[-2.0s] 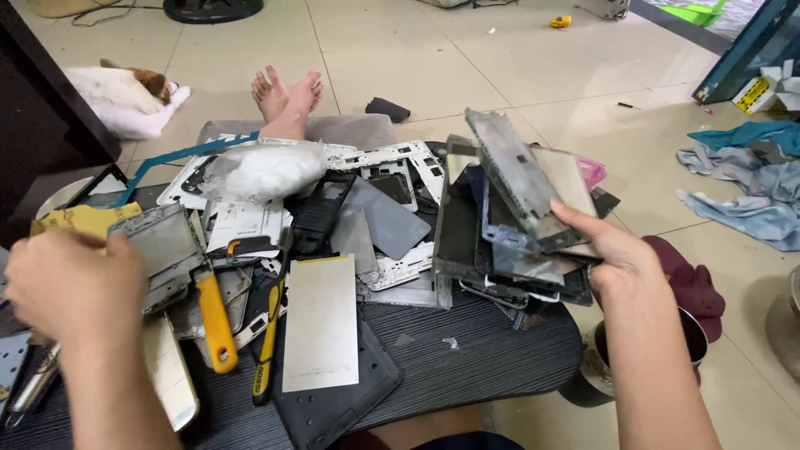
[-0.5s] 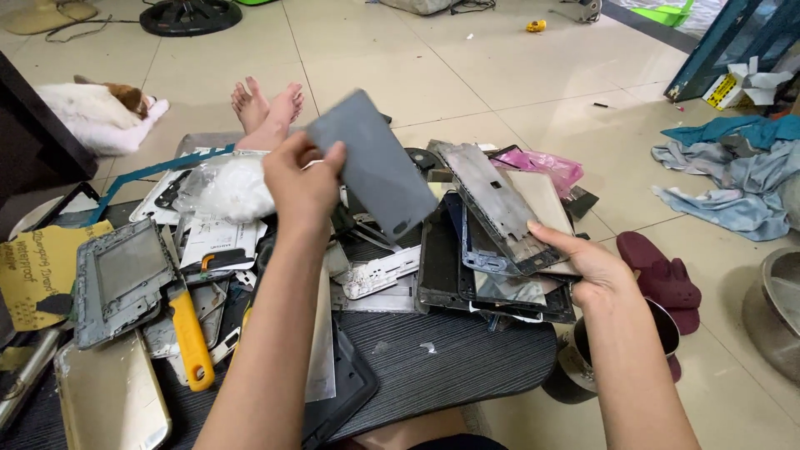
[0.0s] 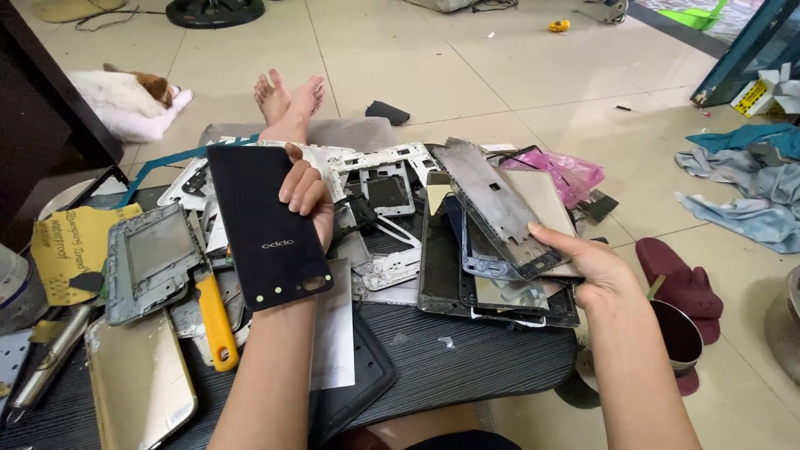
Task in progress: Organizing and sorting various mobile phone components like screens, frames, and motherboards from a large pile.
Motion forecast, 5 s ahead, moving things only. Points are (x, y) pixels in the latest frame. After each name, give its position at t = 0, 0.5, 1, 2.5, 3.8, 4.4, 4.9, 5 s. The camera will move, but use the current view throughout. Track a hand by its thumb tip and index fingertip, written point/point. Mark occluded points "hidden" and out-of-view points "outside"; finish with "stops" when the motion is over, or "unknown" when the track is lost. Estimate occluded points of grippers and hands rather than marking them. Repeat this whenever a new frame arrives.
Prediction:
stack of phone screens and frames: (500, 240) (521, 241) (546, 240) (520, 215) (533, 218) (519, 213) (547, 196) (545, 195)
black and grey-blue Oppo back cover: (269, 225) (132, 240) (150, 266) stops
large white tablet frame: (394, 215) (394, 215) (394, 215) (441, 177) (456, 189) (470, 187) (504, 175) (502, 170)
left hand: (290, 164)/(283, 140) (72, 220)/(89, 227) (339, 213)/(322, 209) (440, 277)/(445, 258) (417, 207)/(416, 195) (433, 212)/(436, 196) (403, 197)/(402, 197) (369, 187)/(368, 181)
right hand: (533, 229)/(544, 240) (562, 234)/(559, 244) (594, 239)/(588, 245) (578, 213)/(565, 223) (589, 233)/(578, 228) (567, 212)/(562, 217) (598, 211)/(592, 212) (598, 209)/(595, 211)

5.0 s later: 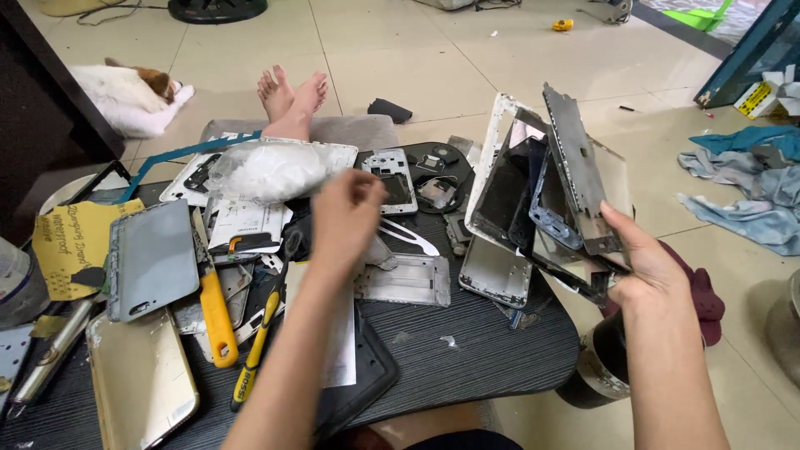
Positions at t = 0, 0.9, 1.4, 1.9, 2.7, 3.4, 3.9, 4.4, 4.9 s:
stack of phone screens and frames: (554, 198) (574, 207) (610, 210) (607, 206) (593, 203) (551, 206) (572, 199) (581, 205) (575, 212)
large white tablet frame: (510, 172) (522, 188) (561, 190) (561, 184) (548, 180) (508, 188) (527, 184) (536, 185) (528, 192)
silver iPhone back housing: (496, 270) (496, 270) (517, 259) (504, 261) (468, 225) (269, 224) (275, 236) stops
small white phone midframe: (391, 180) (391, 180) (391, 180) (391, 180) (391, 180) (391, 180) (391, 180) (391, 180) (406, 171)
left hand: (377, 187)/(377, 182) (397, 185)/(394, 173) (529, 261)/(468, 216) (514, 281)/(470, 230) (459, 225)/(443, 215) (252, 222)/(229, 218) (528, 287)/(481, 267) (482, 289)/(470, 260) (443, 199)/(392, 170)
right hand: (607, 212)/(604, 214) (630, 228)/(628, 228) (667, 230)/(662, 230) (665, 227)/(661, 225) (652, 224)/(647, 221) (611, 219)/(606, 215) (631, 216)/(623, 213) (639, 221)/(634, 221) (627, 225)/(618, 224)

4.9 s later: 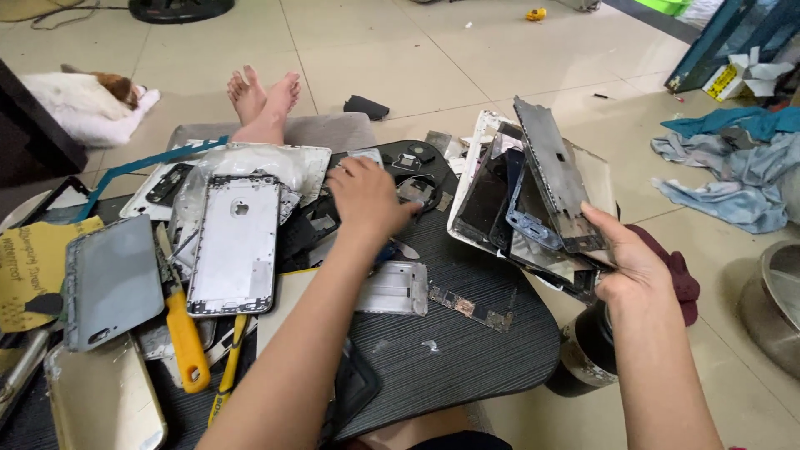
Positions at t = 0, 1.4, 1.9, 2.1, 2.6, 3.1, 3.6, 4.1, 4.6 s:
stack of phone screens and frames: (535, 202) (428, 188) (404, 201) stops
black and grey-blue Oppo back cover: (112, 281) (112, 281) (112, 281) (112, 281) (112, 281) (112, 281) (113, 249) (111, 249) (124, 244)
large white tablet frame: (488, 185) hidden (326, 178) stops
silver iPhone back housing: (236, 244) (236, 244) (236, 244) (236, 244) (228, 222) (321, 223) (335, 311) (405, 274) (387, 256)
small white phone midframe: (366, 169) (368, 144) (414, 158) (387, 181) stops
left hand: (409, 194)/(355, 168) (397, 175)/(336, 141) (431, 172)/(386, 152) (384, 170)/(367, 179) (263, 243)/(207, 208) (328, 231)/(286, 194) (172, 256)/(65, 268) (161, 257)/(69, 257) (176, 255)/(114, 259)
right hand: (586, 211)/(578, 210) (430, 175)/(465, 175) (448, 173)/(464, 163) (447, 179)/(457, 161) (318, 217)/(333, 205) (338, 200)/(342, 208) (325, 284)/(324, 273) (399, 242)/(396, 230) (389, 227)/(387, 219)

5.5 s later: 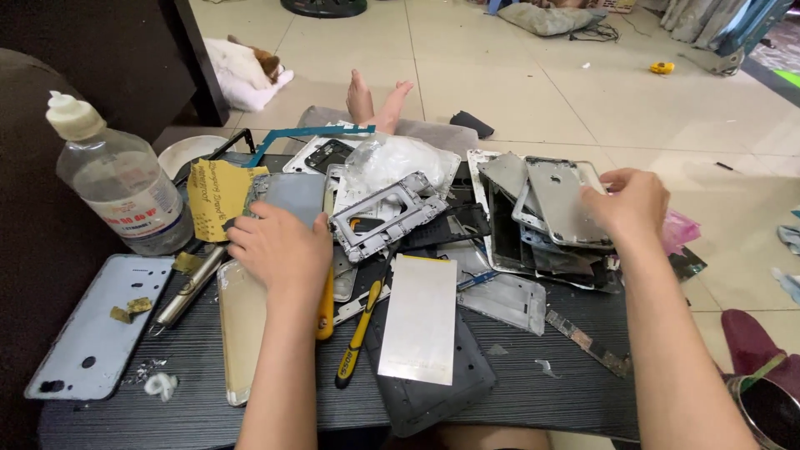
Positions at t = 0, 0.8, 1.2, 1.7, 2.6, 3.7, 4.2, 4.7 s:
black and grey-blue Oppo back cover: (295, 202) (292, 205) (295, 193) (406, 194) (550, 194) (578, 197) (567, 200) (567, 200)
grey phone chassis plate: hidden (316, 240) (320, 234) (399, 249) hidden hidden hidden hidden
silver iPhone back housing: (569, 202) (594, 200) (594, 200) (594, 200) (594, 200) (594, 200) (594, 200) hidden
grey phone midframe with cutout: (388, 216) (385, 215) (403, 201) (450, 204) (575, 190) (590, 198) (580, 200) (570, 202)
plastic bag of cotton wool: (398, 164) (398, 164) (398, 164) (416, 165) (446, 166) (435, 153) (320, 133) (251, 177)
left hand: (320, 216)/(262, 216) (294, 214)/(250, 216) (288, 192)/(263, 200) (395, 200)/(390, 194) (453, 191)/(410, 170) (417, 167)/(401, 158) (307, 156)/(287, 145) (251, 193)/(231, 169)
right hand: (591, 192)/(602, 186) (416, 212)/(461, 194) (437, 185)/(440, 192) (485, 173)/(480, 175) (594, 174)/(593, 171) (529, 171)/(522, 170) (500, 171)/(506, 163) (419, 208)/(419, 202)

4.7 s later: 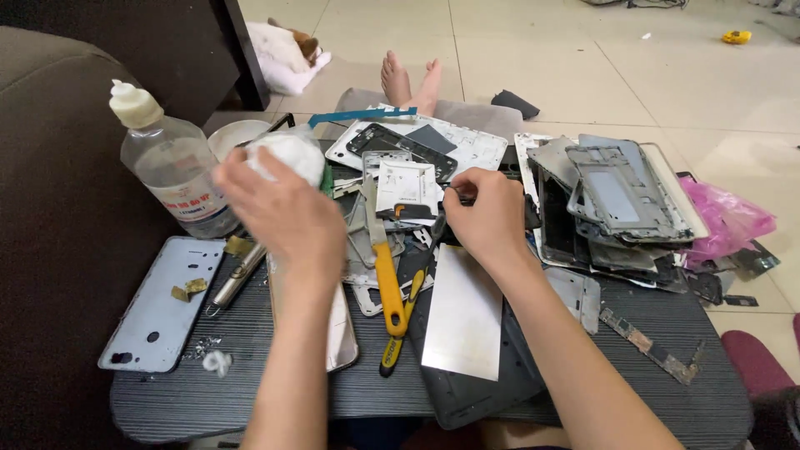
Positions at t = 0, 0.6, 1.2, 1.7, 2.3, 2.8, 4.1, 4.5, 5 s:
plastic bag of cotton wool: (288, 162) (268, 162) stops
yellow-handled knife: (385, 269) (393, 289) (391, 274) (340, 180) (321, 166) (301, 254) stops
white display panel with flex cable: (408, 191) (397, 184) (378, 176) (411, 137) (413, 145) (399, 140) (399, 140) hidden hidden
black plastic phone midframe: (477, 220) (477, 220) (477, 220) (477, 220) (477, 220) (469, 218) (447, 122) (367, 125) (367, 125)
yellow and black toothbrush: (408, 306) (408, 306) (408, 306) (408, 306) (408, 306) (408, 306) (404, 298) (355, 253) (308, 253)
bunch of white and silver frames: (369, 256) (369, 256) (369, 256) (369, 256) (369, 256) (369, 256) (369, 256) (369, 256) (348, 228)
left hand: (287, 179)/(269, 155) (392, 225)/(361, 208) (382, 234)/(359, 210) (338, 204)/(329, 182) (325, 217)/(313, 184) (385, 203)/(379, 195) (423, 245)/(411, 243) (365, 201)/(346, 209) (312, 204)/(303, 221)
right hand: (455, 195)/(455, 188) (396, 192)/(436, 195) (375, 179)/(417, 177) (431, 127)/(459, 132) (442, 146)/(463, 142) (452, 210)/(488, 188) (496, 133)/(509, 133) (459, 135)/(486, 132) (351, 235)/(411, 201)

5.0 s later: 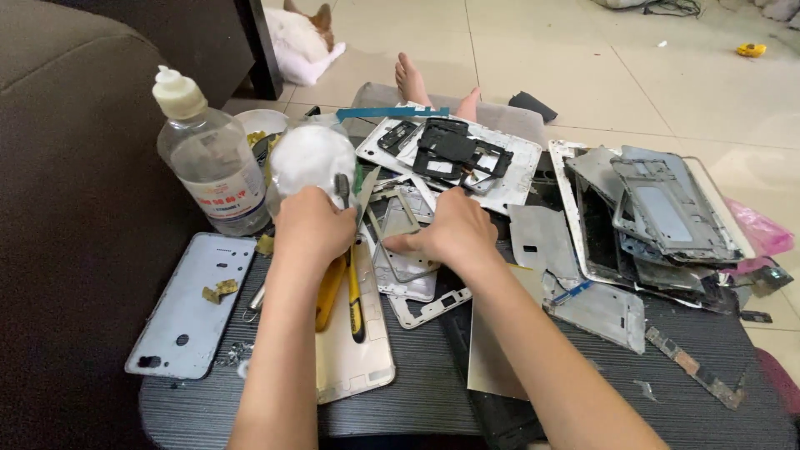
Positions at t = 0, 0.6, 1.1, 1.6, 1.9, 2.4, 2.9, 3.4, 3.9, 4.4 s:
yellow and black toothbrush: (352, 269) (345, 264) (350, 259) (372, 260) (364, 263) (393, 235) (393, 235) (393, 235) hidden hidden
bunch of white and silver frames: (412, 250) (426, 243) (468, 212) (481, 147) (467, 140) (482, 148) (474, 148) (481, 159) (470, 147) (475, 126)
copper-shielded motherboard: hidden hidden hidden (477, 210) (477, 210) (477, 210) (470, 222) (330, 199) (326, 218) (326, 218)
left hand: (345, 211)/(334, 229) (335, 206)/(333, 234) (337, 206)/(336, 231) (353, 202)/(340, 215) (369, 193)/(357, 203) (425, 198)/(415, 206) (446, 207)/(430, 213) (305, 193)/(301, 197) (401, 145)/(388, 149) (401, 164)/(394, 156)
right hand: (389, 247)/(448, 212) (425, 231)/(451, 211) (481, 192)/(502, 180) (503, 138)/(525, 138) (482, 126)/(514, 132) (483, 161)/(519, 137) (469, 201)/(467, 159) (496, 222)/(483, 181) (424, 193)/(466, 142) (466, 157)/(476, 143)

